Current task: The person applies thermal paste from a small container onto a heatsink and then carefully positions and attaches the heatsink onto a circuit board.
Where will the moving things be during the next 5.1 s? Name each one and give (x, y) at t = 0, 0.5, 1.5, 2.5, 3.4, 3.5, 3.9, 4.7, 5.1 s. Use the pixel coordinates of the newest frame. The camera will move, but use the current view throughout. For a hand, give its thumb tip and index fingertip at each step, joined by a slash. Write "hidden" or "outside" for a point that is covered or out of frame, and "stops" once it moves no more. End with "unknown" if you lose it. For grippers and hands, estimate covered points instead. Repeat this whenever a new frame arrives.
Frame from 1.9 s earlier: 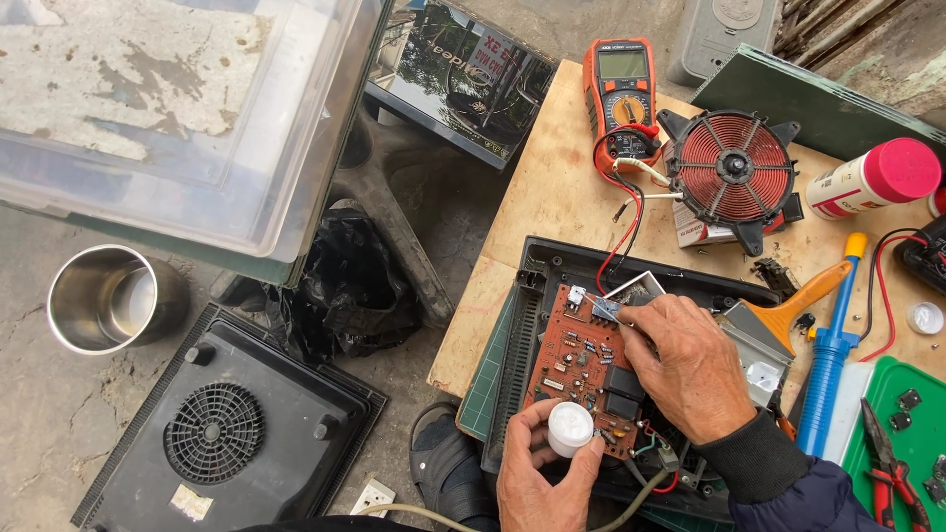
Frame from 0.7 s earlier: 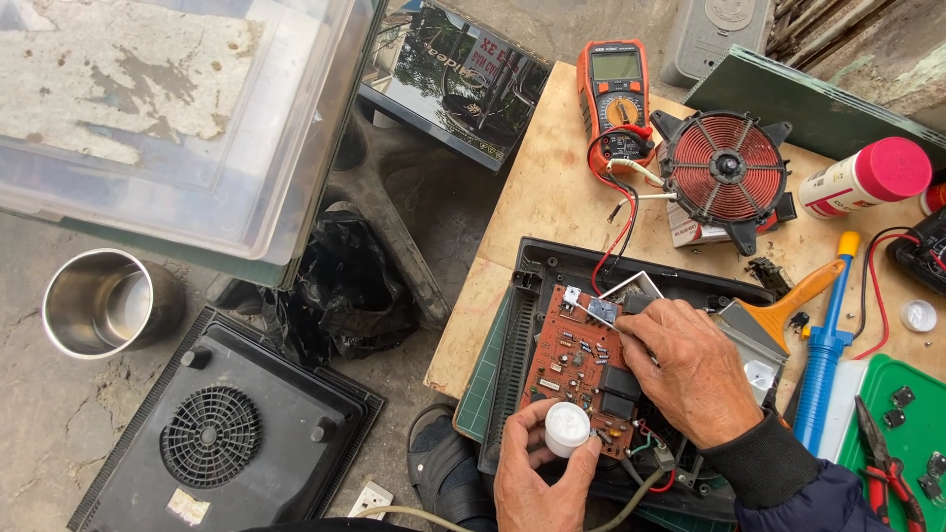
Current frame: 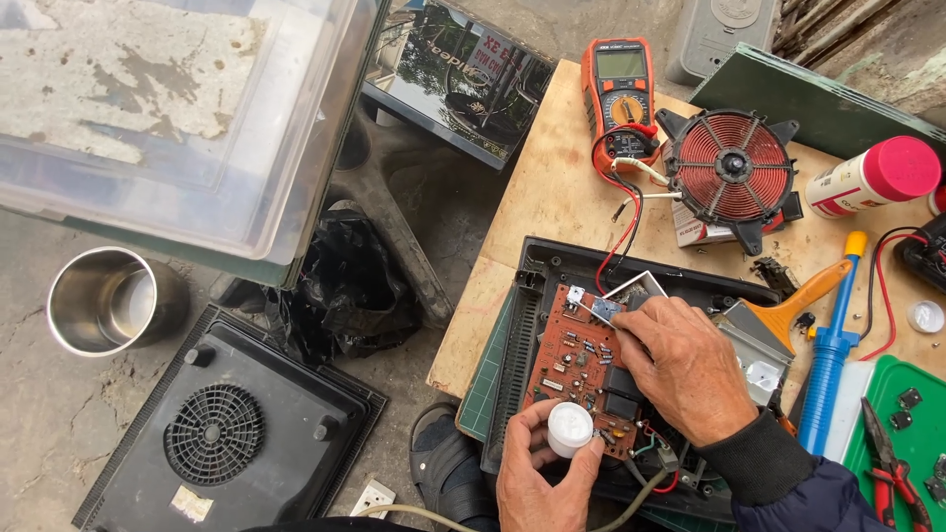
small white thermal paste jar: (569, 429) (568, 429) (568, 428) (570, 427) (589, 452) (591, 453) (598, 450) (581, 435) (581, 436)
thin metal applicator tool: (600, 316) (602, 314) (603, 304) (652, 400) (634, 477) (642, 482) (710, 470) (636, 323) (635, 327)
left hand: (599, 438)/(560, 406) (598, 440)/(561, 410) (598, 439)/(561, 408) (597, 442)/(562, 404) (612, 468)/(581, 425) (618, 470)/(582, 422) (631, 471)/(588, 421) (614, 451)/(571, 409) (611, 456)/(574, 413)
right hand: (621, 335)/(619, 320) (622, 332)/(619, 316) (624, 318)/(625, 311) (685, 433)/(667, 407) (658, 505)/(643, 481) (667, 512)/(646, 477) (732, 502)/(717, 492) (652, 332)/(650, 325) (653, 338)/(651, 332)

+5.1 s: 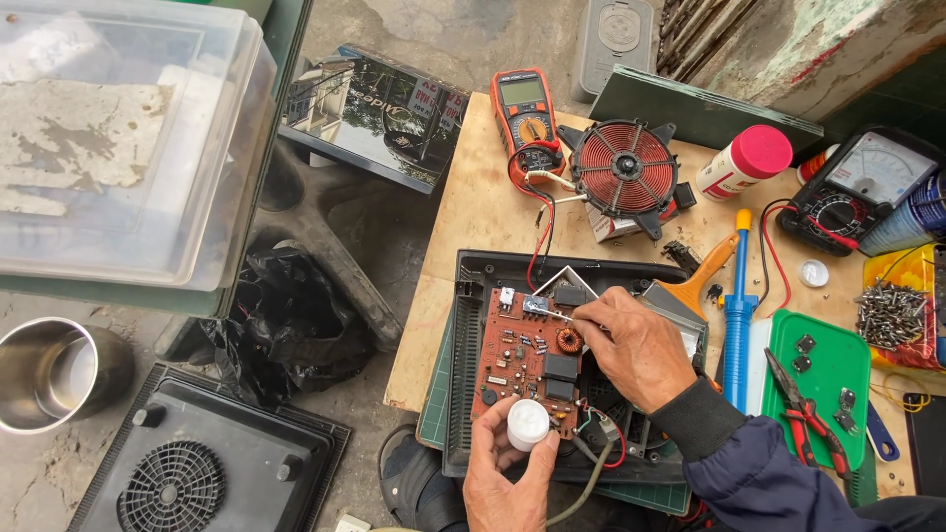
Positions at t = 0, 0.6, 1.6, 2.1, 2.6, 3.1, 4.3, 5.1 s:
thin metal applicator tool: (563, 316) (572, 315) (565, 314) (586, 306) (811, 368) (713, 367) (692, 352) (689, 353)
left hand: (554, 435)/(519, 403) (554, 433)/(517, 402) (553, 430)/(516, 399) (553, 431)/(515, 400) (573, 435)/(528, 401) stops
right hand: (578, 323)/(578, 319) (590, 326)/(583, 314) (583, 320)/(584, 328) (602, 326)/(603, 331) (845, 402)/(821, 375) (731, 385)/(718, 375) (705, 365)/(696, 354) (704, 366)/(696, 356)

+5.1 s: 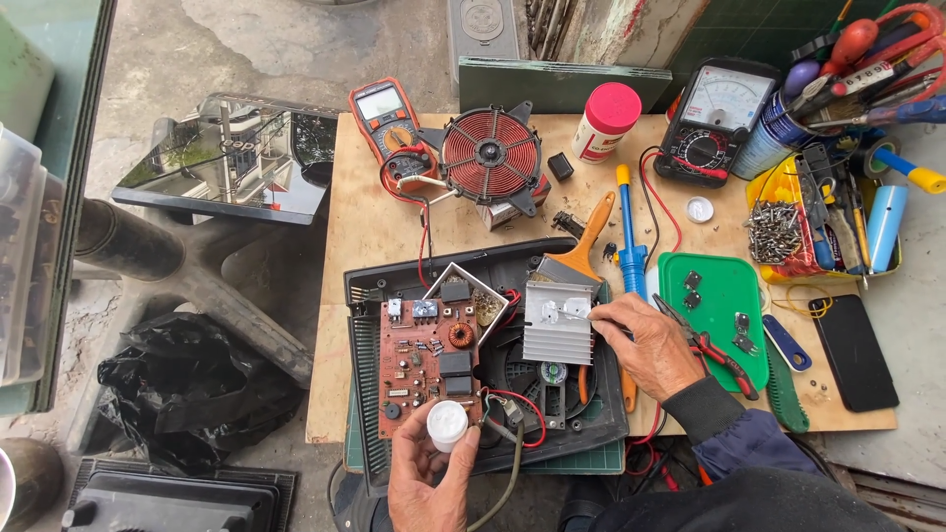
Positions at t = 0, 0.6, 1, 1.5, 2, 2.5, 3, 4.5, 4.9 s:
right hand: (599, 327)/(593, 318) (599, 329)/(589, 324) (600, 329)/(589, 327) (595, 325)/(587, 326) (591, 328)/(593, 334) (589, 336)/(597, 341) (591, 333)/(600, 339) (589, 329)/(603, 333) (591, 325)/(604, 331)

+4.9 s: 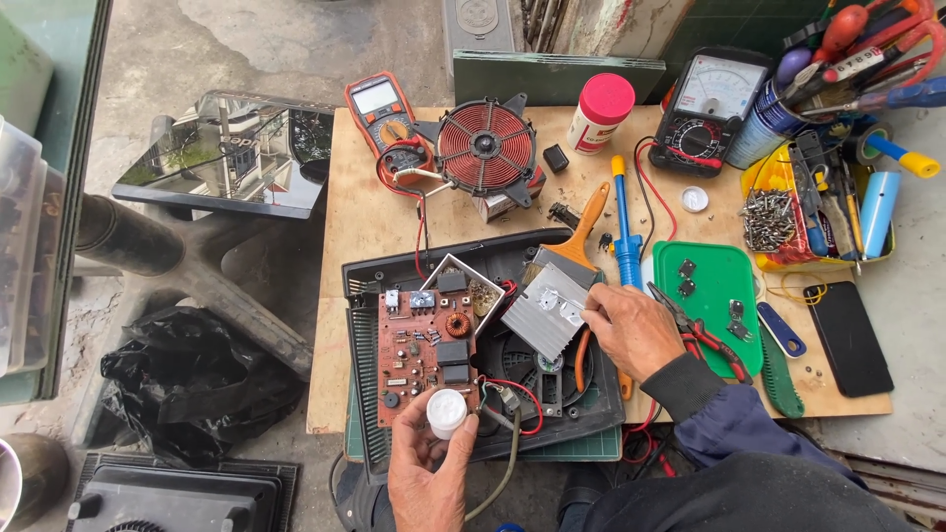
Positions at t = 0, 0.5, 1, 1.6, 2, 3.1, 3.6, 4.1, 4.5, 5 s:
small white thermal paste jar: (446, 412) (446, 412) (524, 387) (550, 361) stops
thin metal applicator tool: (579, 312) (591, 318) (577, 335) (579, 333) (585, 338) (590, 333) (593, 336) (599, 338) (602, 341) (598, 331)
left hand: (473, 420)/(433, 393) (473, 419)/(433, 392) (551, 402)/(514, 362) (570, 378)/(536, 335) (569, 378)/(544, 342) stops
right hand: (586, 313)/(599, 318) (598, 330)/(608, 338) (582, 348)/(589, 356) (579, 346)/(592, 359) (588, 349)/(596, 370) (594, 343)/(589, 356) (600, 349)/(607, 362) (605, 356)/(616, 371) (608, 357)/(611, 373) (605, 342)/(613, 352)

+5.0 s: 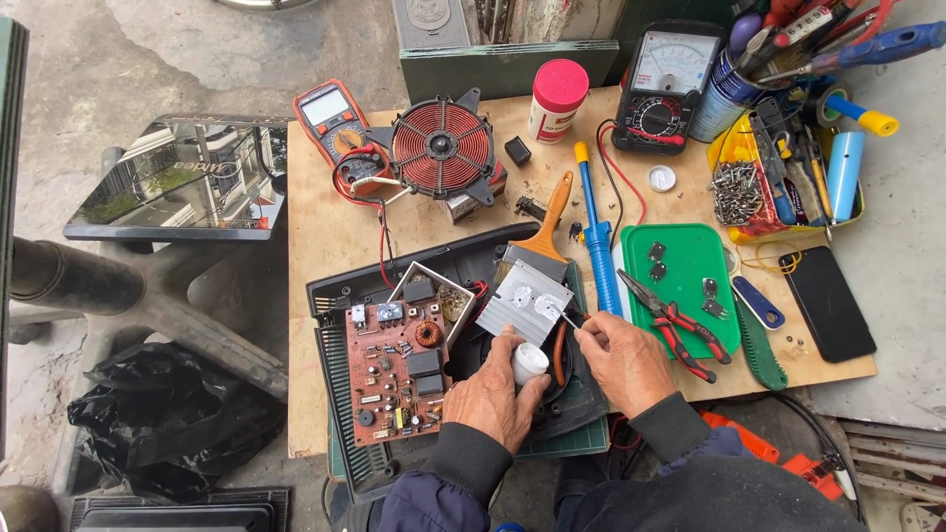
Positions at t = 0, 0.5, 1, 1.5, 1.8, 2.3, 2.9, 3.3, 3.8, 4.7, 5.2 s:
small white thermal paste jar: (529, 364) (529, 363) (530, 364) (530, 364) (529, 363) (529, 364) (530, 364) (529, 363) (530, 364) (413, 414) (338, 415)
thin metal applicator tool: (571, 324) (569, 323) (569, 326) (572, 326) (573, 331) (578, 325) (566, 323) (570, 320) (573, 325) (574, 269) (429, 350)
left hand: (546, 380)/(519, 346) (546, 381)/(519, 346) (546, 380)/(520, 347) (547, 380)/(520, 346) (546, 380)/(520, 343) (547, 380)/(519, 342) (547, 380)/(519, 343) (547, 380)/(519, 347) (548, 381)/(519, 343) (445, 420)/(406, 398) (361, 413)/(323, 403)
right hand: (578, 334)/(588, 343) (578, 336)/(585, 351) (580, 337)/(569, 355) (582, 337)/(592, 347) (582, 346)/(594, 357) (587, 340)/(600, 346) (574, 336)/(590, 343) (576, 333)/(593, 342) (579, 340)/(598, 351) (534, 286)/(532, 287) (435, 376)/(429, 341)

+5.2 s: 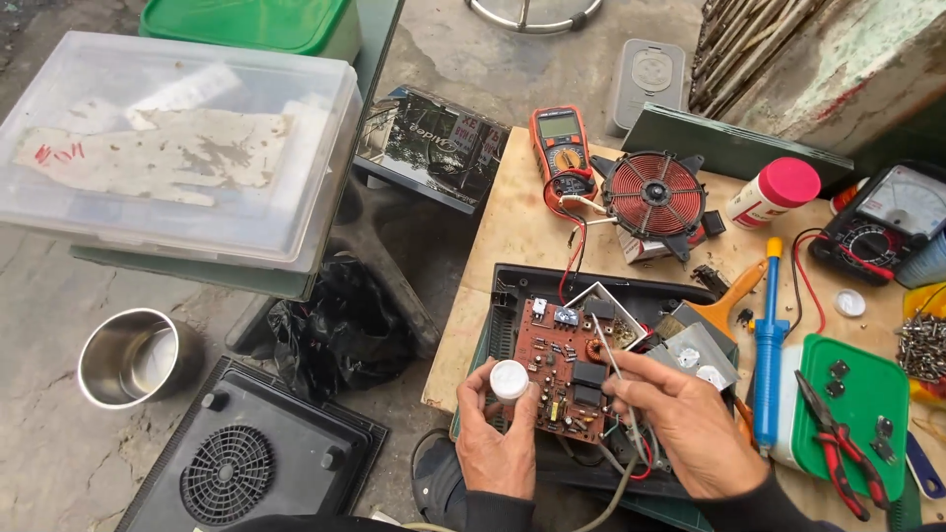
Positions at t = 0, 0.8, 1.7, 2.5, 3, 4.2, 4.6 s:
small white thermal paste jar: (508, 383) (516, 410) (522, 410) (519, 398) stops
thin metal applicator tool: (612, 362) (566, 449) (567, 435) (583, 345) stops
left hand: (534, 390)/(494, 368) (533, 420)/(509, 392) (539, 422)/(513, 392) (547, 406)/(512, 393) stops
right hand: (617, 386)/(608, 355) (587, 474)/(574, 466) (584, 458)/(576, 452) (600, 362)/(594, 354) (598, 360)/(596, 355) (598, 362)/(596, 352) (590, 365)/(594, 352)

